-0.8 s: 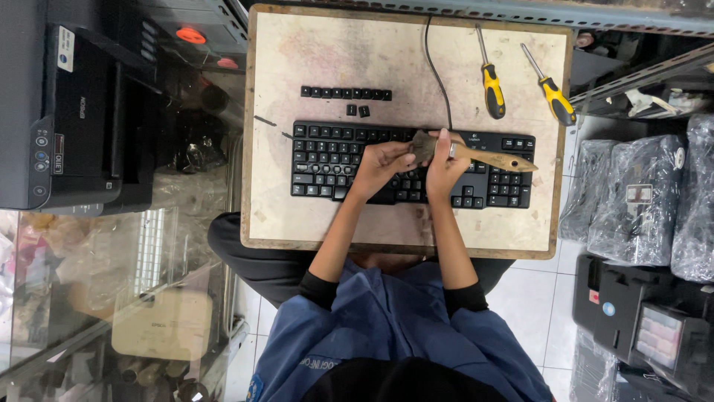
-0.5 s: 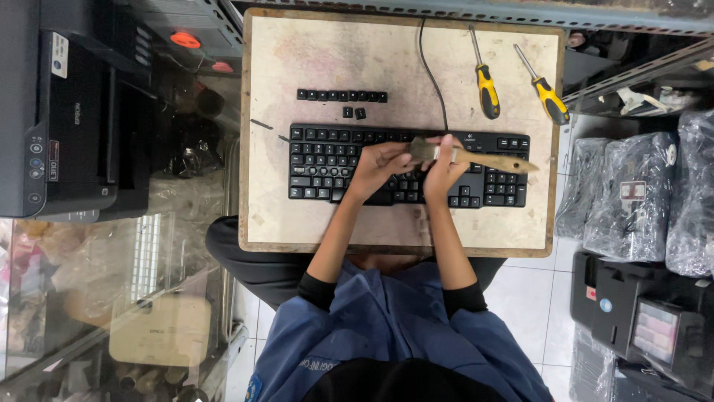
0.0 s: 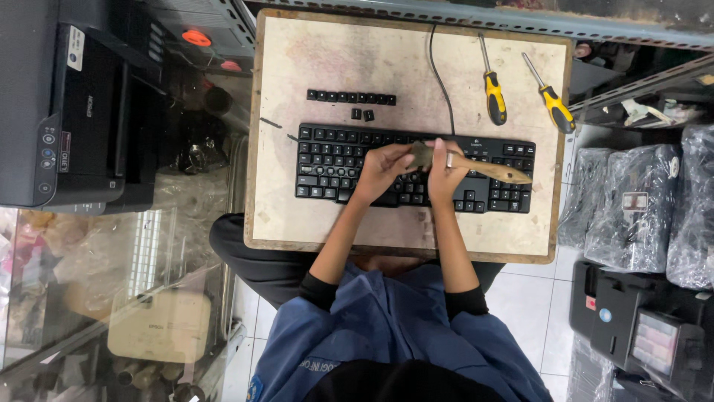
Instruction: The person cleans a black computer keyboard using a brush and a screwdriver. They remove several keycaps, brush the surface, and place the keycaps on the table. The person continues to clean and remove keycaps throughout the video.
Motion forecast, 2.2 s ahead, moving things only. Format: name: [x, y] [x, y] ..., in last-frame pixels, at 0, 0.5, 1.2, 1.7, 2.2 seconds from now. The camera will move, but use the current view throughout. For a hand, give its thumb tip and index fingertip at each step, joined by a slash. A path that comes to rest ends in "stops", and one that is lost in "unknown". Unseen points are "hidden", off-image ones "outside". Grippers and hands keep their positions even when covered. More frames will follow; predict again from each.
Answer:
left hand: [416, 157]/[419, 146] [409, 154]/[414, 143] [409, 151]/[412, 140] [406, 151]/[411, 139] [401, 149]/[406, 135]
right hand: [439, 138]/[429, 147] [439, 137]/[431, 141] [437, 136]/[430, 141] [456, 143]/[442, 136] [430, 143]/[418, 146]

